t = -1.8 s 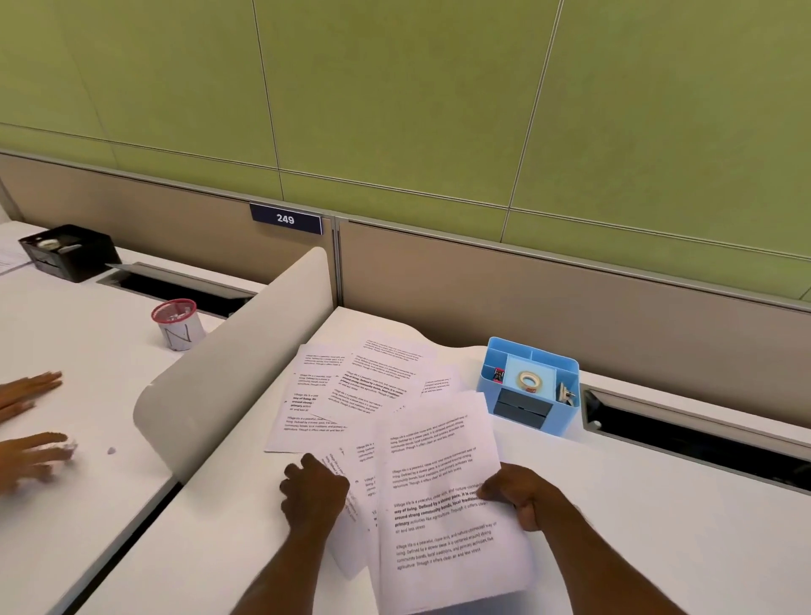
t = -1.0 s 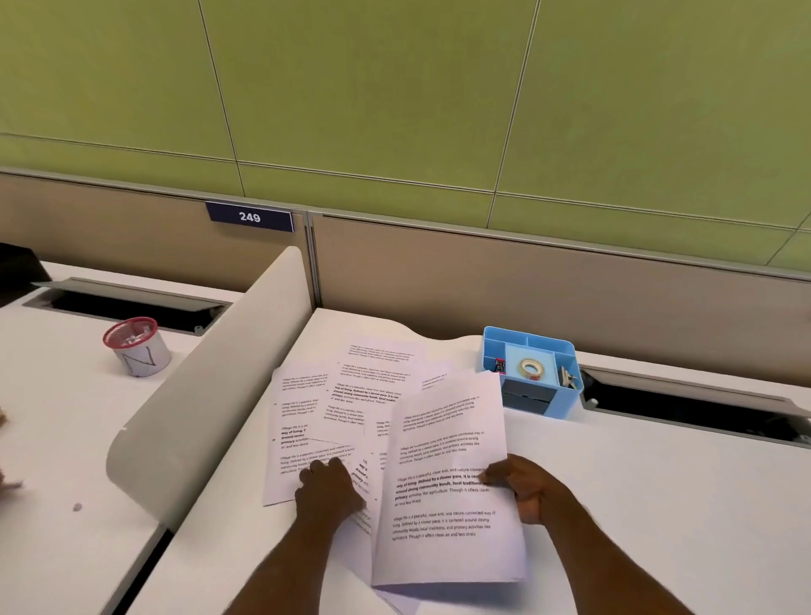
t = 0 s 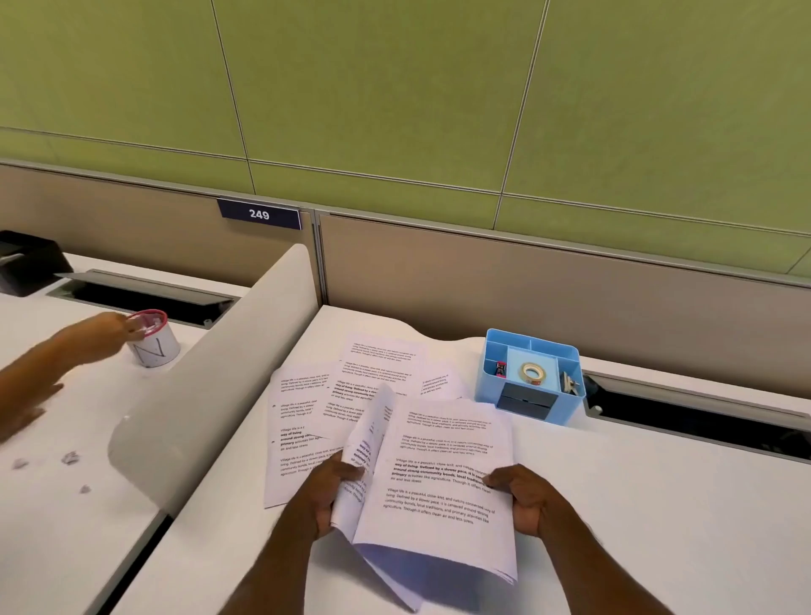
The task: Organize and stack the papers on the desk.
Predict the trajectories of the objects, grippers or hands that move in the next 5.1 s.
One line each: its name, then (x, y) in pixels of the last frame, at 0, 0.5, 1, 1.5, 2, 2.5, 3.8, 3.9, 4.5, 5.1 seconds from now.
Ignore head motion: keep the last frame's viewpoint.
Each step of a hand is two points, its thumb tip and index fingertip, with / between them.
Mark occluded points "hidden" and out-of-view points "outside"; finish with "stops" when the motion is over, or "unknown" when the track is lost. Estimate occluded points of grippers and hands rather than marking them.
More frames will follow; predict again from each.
stack of printed papers: (438, 482) (430, 486) (434, 452) (456, 414) (466, 435) (471, 424) (407, 446) (397, 445) (385, 443) (418, 447)
printed paper sheet: (436, 384) (436, 384) (436, 384) (436, 384) (436, 384) (436, 384) (436, 384) (436, 384) (464, 434) (498, 449)
left hand: (362, 482)/(371, 462) (392, 472)/(392, 457) (397, 458)/(402, 435) (419, 425)/(405, 405) (420, 442)/(402, 417) (433, 451)/(416, 430) (367, 465)/(366, 438) (358, 463)/(357, 437) (349, 454)/(350, 434) (382, 456)/(383, 437)
right hand: (478, 492)/(476, 474) (467, 513)/(459, 488) (474, 472)/(461, 449) (500, 418)/(492, 398) (501, 454)/(498, 428) (494, 449)/(500, 430) (476, 421)/(468, 436) (484, 427)/(486, 448) (457, 460)/(486, 449) (480, 465)/(484, 454)

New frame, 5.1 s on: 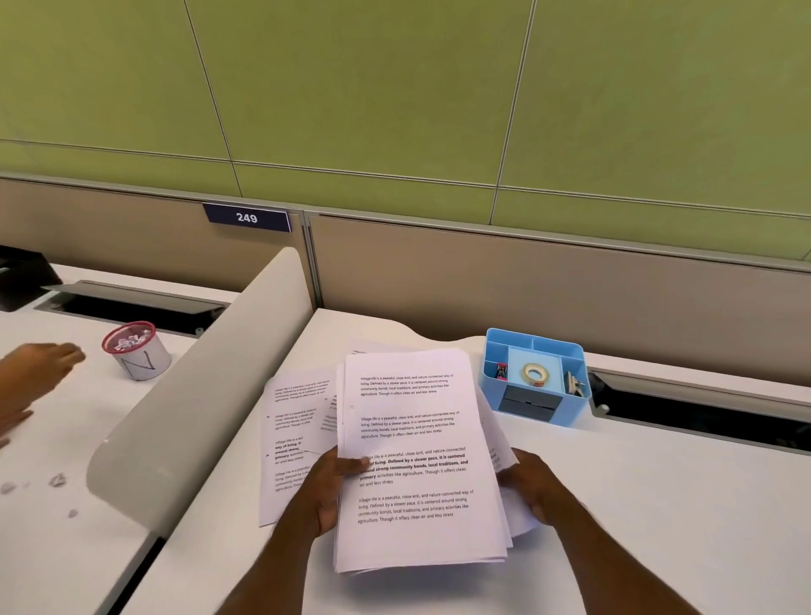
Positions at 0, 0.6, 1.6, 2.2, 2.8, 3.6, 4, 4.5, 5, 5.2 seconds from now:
stack of printed papers: (416, 459) (470, 469) (503, 480) (487, 481) (477, 451) (445, 426) (446, 422) (448, 423) (440, 417) (433, 415)
printed paper sheet: (501, 457) (551, 440) hidden hidden hidden hidden hidden hidden hidden hidden
printed paper sheet: (329, 418) (329, 418) (329, 418) (329, 418) (329, 418) (353, 395) (356, 397) (360, 395) (358, 366) (362, 353)
left hand: (378, 470)/(380, 448) (426, 473)/(423, 448) (465, 488)/(456, 454) (449, 483)/(443, 443) (388, 429)/(394, 434) (358, 433)/(346, 421) (341, 436)/(318, 420) (345, 433)/(339, 426) (363, 423)/(366, 399) (377, 424)/(385, 404)
right hand: (482, 474)/(486, 462) (542, 495)/(533, 467) (550, 518)/(534, 493) (528, 505)/(512, 482) (513, 472)/(503, 448) (476, 440)/(470, 424) (475, 437)/(471, 421) (475, 438)/(471, 423) (469, 433)/(467, 416) (465, 430)/(461, 413)

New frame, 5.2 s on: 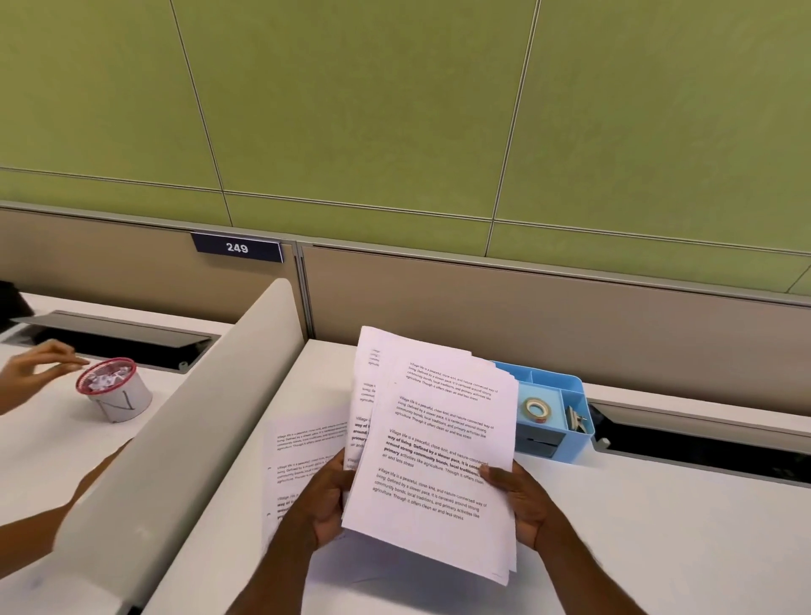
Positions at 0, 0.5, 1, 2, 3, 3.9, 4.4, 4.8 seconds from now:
stack of printed papers: (436, 459) (436, 476) (432, 505) (424, 529) (418, 483) (427, 477) (459, 482) (516, 470)
printed paper sheet: (298, 467) (298, 467) (298, 467) (298, 467) (320, 484) (353, 428) hidden hidden
left hand: (378, 471)/(385, 447) (377, 483)/(389, 464) (396, 497)/(394, 467) (380, 523)/(384, 505) (320, 520)/(300, 511) (381, 484)/(390, 468) (422, 465)/(412, 439) (476, 460)/(460, 437)
right hand: (471, 475)/(464, 454) (473, 480)/(468, 457) (471, 498)/(462, 475) (466, 533)/(459, 514) (454, 493)/(451, 471) (465, 490)/(460, 464) (501, 497)/(497, 461) (558, 498)/(549, 452)

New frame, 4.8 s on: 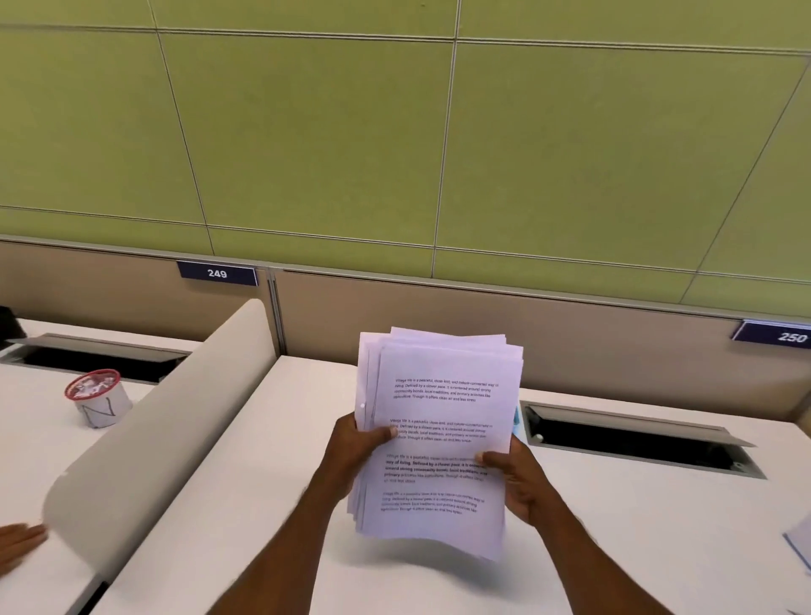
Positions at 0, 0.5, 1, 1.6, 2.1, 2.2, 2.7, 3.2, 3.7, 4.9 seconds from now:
stack of printed papers: (437, 444) (471, 458) (488, 474) (488, 473) (492, 463) (489, 462) (502, 478) (502, 453) (507, 492) (524, 468)
left hand: (399, 431)/(392, 418) (436, 454)/(421, 448) (444, 481)/(431, 465) (445, 505)/(438, 492) (456, 430)/(417, 369) (467, 415)/(445, 351) (472, 432)/(459, 431) (451, 430)/(441, 427) (448, 485)/(439, 472) (522, 428)/(501, 386)
right hand: (471, 466)/(470, 433) (508, 483)/(501, 458) (518, 512)/(515, 487) (514, 519)/(513, 501) (533, 491)/(527, 474) (533, 484)/(527, 471) (545, 482)/(541, 472) (576, 460)/(565, 429) (573, 498)/(564, 480) (579, 441)/(592, 449)

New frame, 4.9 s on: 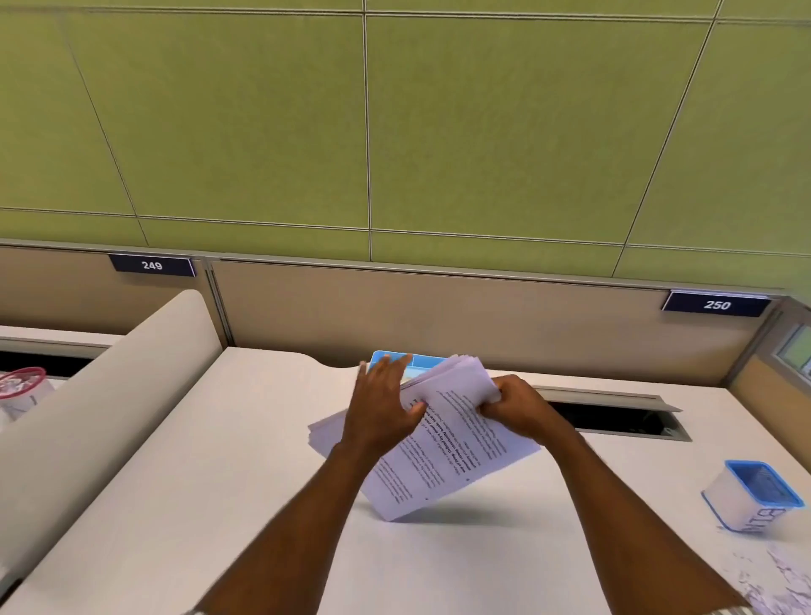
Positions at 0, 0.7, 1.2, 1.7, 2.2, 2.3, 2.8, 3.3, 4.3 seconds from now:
stack of printed papers: (428, 437) (431, 426) (437, 446) (440, 442) (451, 436) (449, 435) (427, 420) (434, 447) (432, 439)
left hand: (426, 399)/(410, 359) (400, 401)/(392, 401) (401, 438)/(396, 428) (408, 435)/(401, 425) (430, 377)/(432, 341) (431, 381)/(432, 378) (382, 382)/(380, 388) (373, 436)/(372, 435) (435, 399)/(431, 391)
right hand: (482, 408)/(493, 415) (486, 399)/(480, 384) (471, 448)/(467, 424) (471, 455)/(470, 440) (483, 423)/(479, 425) (480, 418)/(479, 424) (515, 436)/(507, 422) (498, 447)/(493, 432) (490, 394)/(498, 405)

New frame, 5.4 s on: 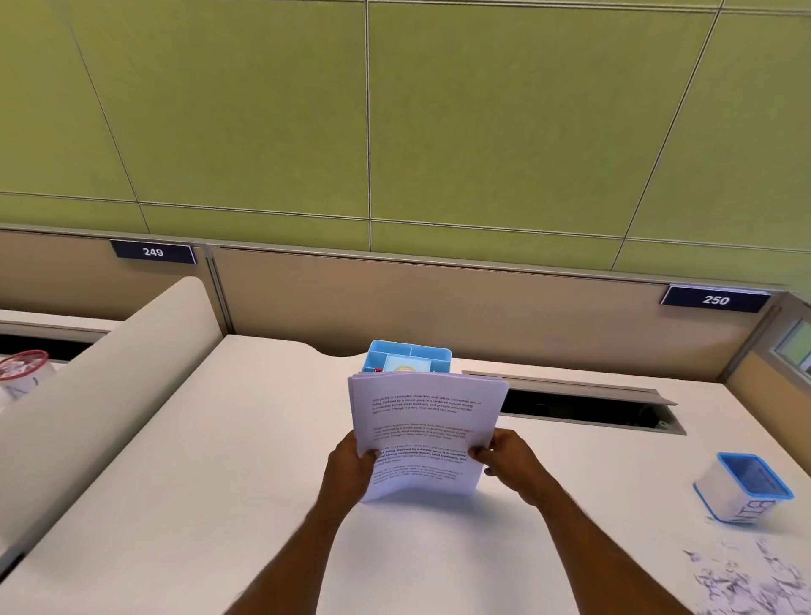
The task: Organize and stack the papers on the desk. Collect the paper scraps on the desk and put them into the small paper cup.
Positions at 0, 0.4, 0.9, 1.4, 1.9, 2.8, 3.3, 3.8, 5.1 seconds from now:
stack of printed papers: (424, 434) (427, 432) (363, 407) (286, 390) (290, 377) (303, 387) stops
left hand: (374, 446)/(371, 436) (369, 450)/(371, 440) (309, 420)/(305, 414) (238, 399)/(241, 390) (251, 379)/(258, 370) (267, 384)/(257, 371) (266, 387)/(267, 379) (279, 390)/(274, 372) (524, 501)/(503, 456)
right hand: (469, 448)/(465, 438) (471, 454)/(467, 448) (413, 422)/(405, 411) (328, 390)/(333, 385) (318, 372)/(333, 356) (337, 386)/(348, 373) (329, 389)/(338, 383) (301, 407)/(319, 385) (538, 523)/(553, 488)

